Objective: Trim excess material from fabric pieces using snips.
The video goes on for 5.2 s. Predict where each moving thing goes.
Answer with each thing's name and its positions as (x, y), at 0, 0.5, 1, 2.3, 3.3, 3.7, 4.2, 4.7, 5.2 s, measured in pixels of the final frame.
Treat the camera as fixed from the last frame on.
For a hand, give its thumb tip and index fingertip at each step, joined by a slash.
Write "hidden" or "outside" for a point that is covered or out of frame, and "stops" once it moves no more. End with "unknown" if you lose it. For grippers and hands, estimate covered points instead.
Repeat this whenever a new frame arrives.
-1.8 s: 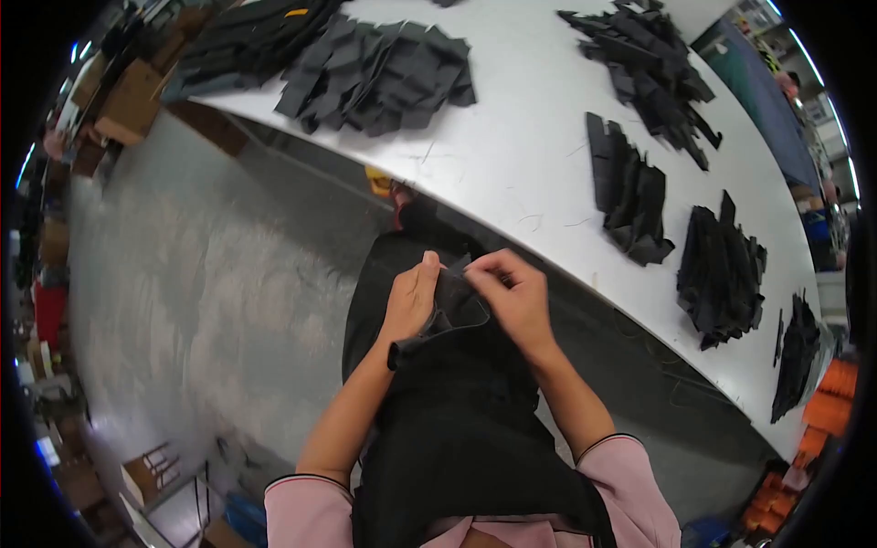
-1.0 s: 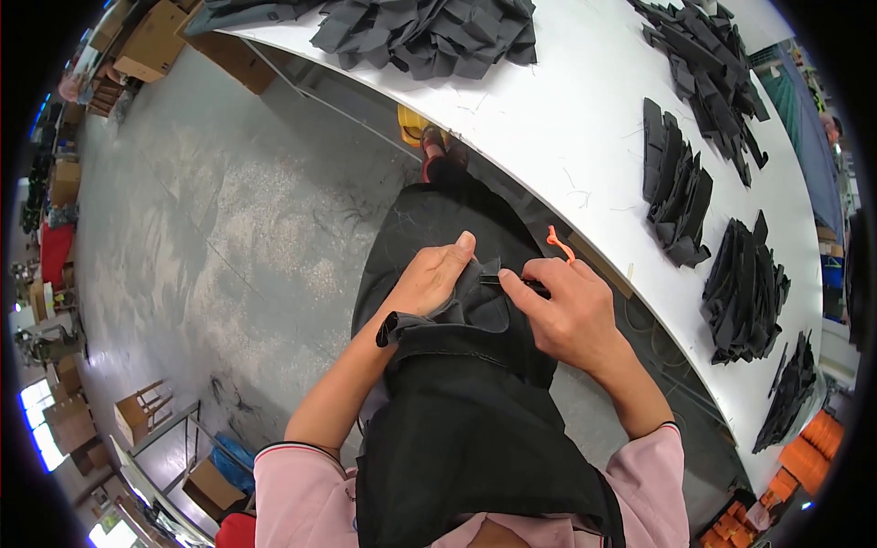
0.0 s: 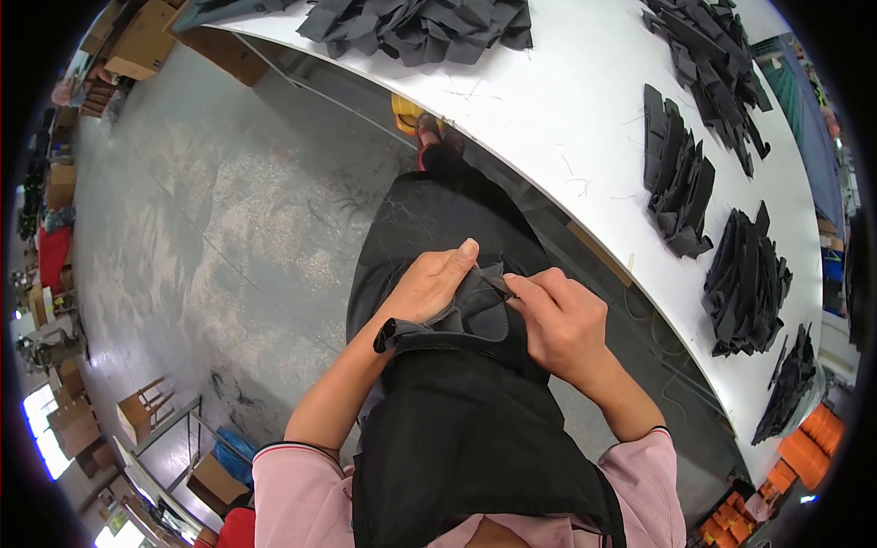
dark grey fabric strap: (466, 314) (459, 314) (456, 317) (457, 217) (442, 198) (437, 207) (437, 214) stops
thread snips with orange cord: (510, 292) (496, 306) (486, 306) (493, 285) (475, 281) (452, 311) (469, 305) (463, 302) (472, 270)
left hand: (474, 240)/(469, 285) (467, 238)/(465, 286) (468, 244)/(465, 289) (459, 274)/(436, 231) (434, 219)/(449, 202) (406, 204)/(445, 187) (408, 211)/(446, 191) (407, 215)/(446, 197) (413, 228)/(456, 214)
right hand: (516, 303)/(512, 282) (512, 316)/(505, 295) (500, 320)/(494, 305) (498, 300)/(502, 272) (459, 294)/(473, 270) (452, 318)/(456, 296) (469, 312)/(474, 284) (462, 310)/(466, 289) (469, 280)/(473, 255)

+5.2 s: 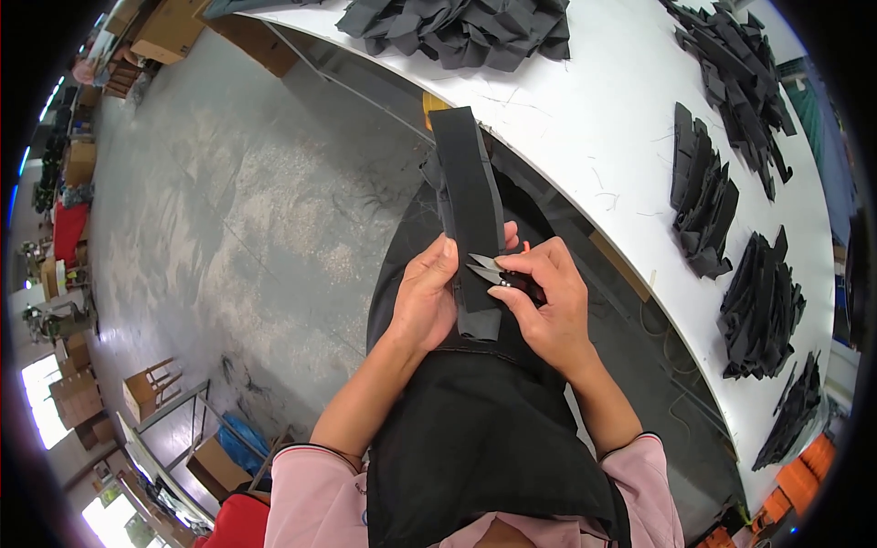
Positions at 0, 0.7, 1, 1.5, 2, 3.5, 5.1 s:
dark grey fabric strap: (471, 222) (472, 231) (461, 231) (467, 248) (462, 251) (465, 261) (485, 264)
thread snips with orange cord: (503, 277) (493, 279) (513, 288) (518, 284) (520, 286) (486, 309) (509, 292)
left hand: (449, 232)/(490, 220) (454, 245)/(487, 236) (436, 249)/(461, 238) (444, 248)/(466, 249) (444, 253)/(470, 251) (463, 262)/(489, 273) (452, 264)/(472, 273)
right hand: (499, 286)/(505, 262) (490, 285)/(497, 266) (516, 293)/(526, 273) (514, 293)/(523, 271) (509, 295)/(518, 275) (480, 320)/(486, 295) (493, 299)/(503, 284)

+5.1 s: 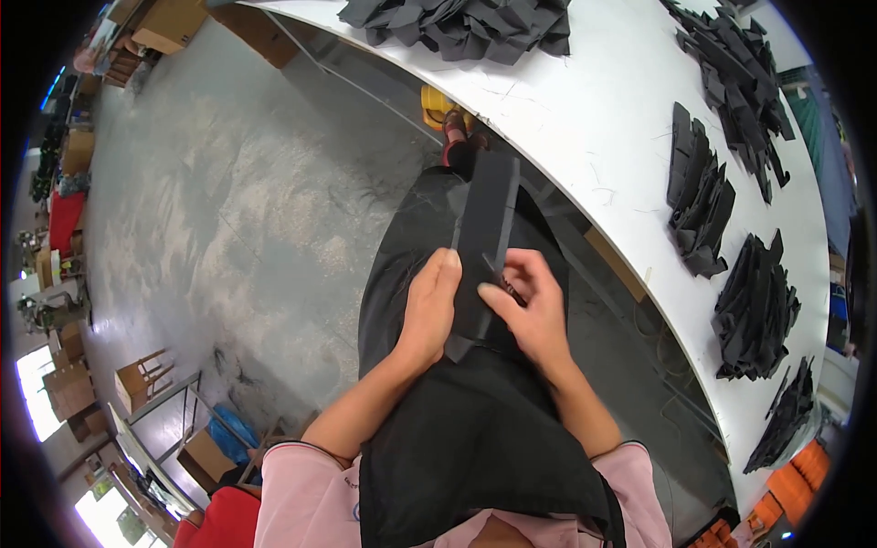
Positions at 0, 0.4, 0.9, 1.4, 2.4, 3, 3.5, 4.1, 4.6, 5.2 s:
dark grey fabric strap: (481, 253) (466, 273) (471, 273) (475, 278) (476, 287) (494, 259) (483, 257) (487, 244) (484, 268) (474, 260)
thread snips with orange cord: (504, 282) (489, 300) (531, 275) (536, 270) (519, 271) (557, 233) (552, 230) (538, 225) (538, 206) (512, 266)
left hand: (448, 253)/(468, 263) (445, 248)/(491, 254) (453, 245)/(488, 251) (454, 251)/(487, 261) (468, 264)/(493, 272) (489, 247)/(503, 224) (494, 267)/(494, 241) (485, 274)/(485, 219) (485, 297)/(505, 246) (485, 267)/(491, 256)
right hand: (489, 289)/(499, 274) (466, 309)/(461, 282) (526, 283)/(536, 259) (531, 277)/(538, 258) (512, 278)/(521, 256) (558, 245)/(569, 221) (554, 243)/(557, 236) (540, 236)/(541, 222) (513, 219)/(519, 224) (511, 271)/(517, 251)

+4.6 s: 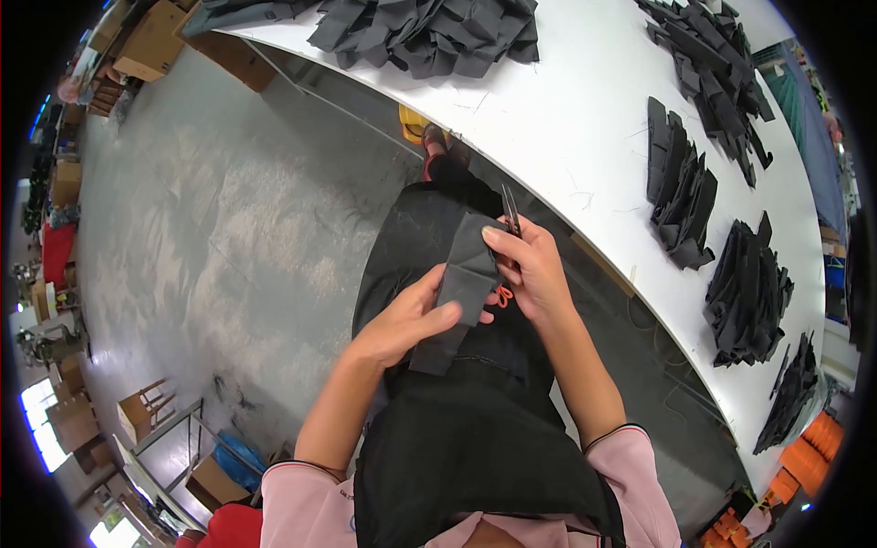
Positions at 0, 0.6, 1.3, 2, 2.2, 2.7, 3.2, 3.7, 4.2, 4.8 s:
dark grey fabric strap: (463, 285) (454, 277) (459, 283) (462, 289) (462, 290) (462, 294) (467, 294) (465, 296) (463, 291) (445, 277)
thread snips with orange cord: (513, 219) (492, 280) (477, 284) (481, 287) (482, 290) (484, 294) (486, 295) (497, 291) (494, 317) (494, 316)
left hand: (464, 315)/(484, 261) (466, 283)/(471, 272) (468, 297)/(468, 271) (471, 310)/(473, 274) (473, 310)/(474, 272) (472, 309)/(473, 270) (473, 311)/(470, 267) (472, 311)/(468, 270) (461, 299)/(468, 292) (446, 280)/(453, 257)
right hand: (489, 235)/(495, 239) (491, 285)/(495, 265) (480, 290)/(482, 268) (482, 294)/(485, 274) (481, 297)/(485, 275) (484, 300)/(486, 280) (483, 298)/(486, 280) (491, 300)/(495, 277) (477, 317)/(477, 305) (491, 322)/(501, 298)

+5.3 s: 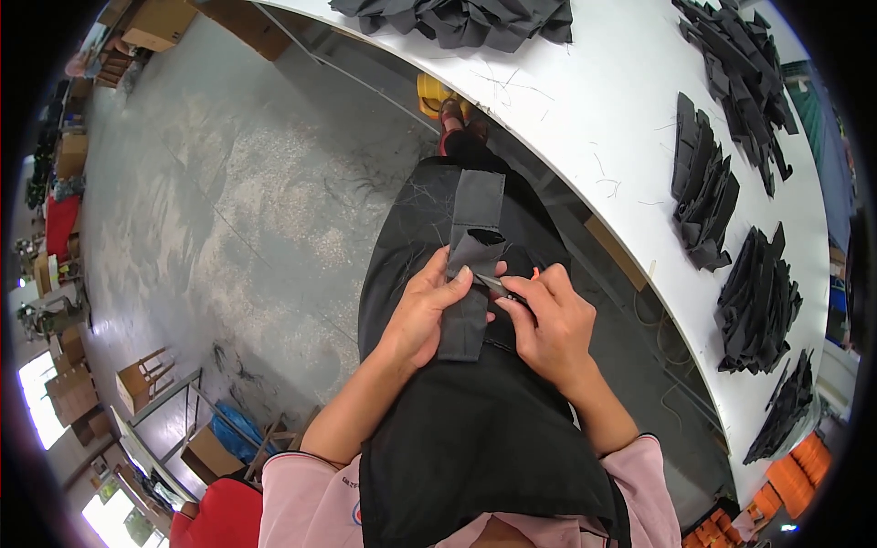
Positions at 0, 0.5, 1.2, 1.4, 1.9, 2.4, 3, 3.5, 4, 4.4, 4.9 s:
dark grey fabric strap: (471, 263) (473, 267) (479, 264) (475, 265) (480, 265) (488, 263) (487, 269) (441, 228) (447, 217) stops
thread snips with orange cord: (503, 290) (491, 285) (540, 293) (556, 269) (536, 260) (526, 260) (504, 258) (530, 270) (482, 319) (494, 326) (464, 319)
left hand: (470, 264)/(480, 245) (471, 283)/(477, 264) (476, 286)/(482, 258) (475, 280)/(477, 240) (480, 283)/(482, 242) (484, 289)/(480, 242) (483, 295)/(478, 246) (435, 218)/(448, 209) (445, 210)/(454, 202) (444, 213)/(453, 207) (443, 210)/(455, 199)
right hand: (505, 301)/(513, 285) (496, 298)/(495, 276) (527, 293)/(533, 275) (547, 274)/(561, 255) (537, 266)/(542, 248) (524, 267)/(530, 246) (511, 270)/(511, 247) (526, 284)/(530, 264) (488, 324)/(486, 302) (491, 331)/(494, 316) (468, 326)/(465, 305)

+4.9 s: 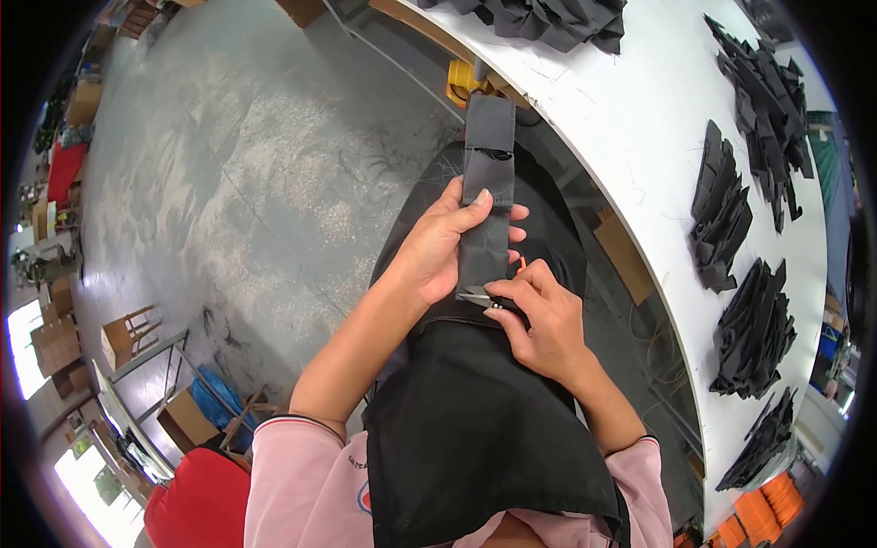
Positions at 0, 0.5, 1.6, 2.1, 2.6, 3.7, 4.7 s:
dark grey fabric strap: (488, 196) (480, 198) (454, 190) (481, 202) (492, 190) (500, 203) (505, 211)
thread snips with orange cord: (491, 301) (490, 321) (485, 284) (465, 330) (521, 268) (525, 284) (513, 285)
left hand: (486, 189)/(495, 181) (474, 184)/(487, 181) (444, 175)/(467, 170) (480, 165)/(492, 166) (500, 174)/(493, 151) (506, 183)/(508, 175) (506, 189)/(515, 189)
right hand: (492, 309)/(495, 287) (495, 331)/(499, 312) (466, 293)/(470, 274) (484, 327)/(472, 314) (526, 245)/(527, 258) (523, 291)/(533, 272) (513, 296)/(523, 279)

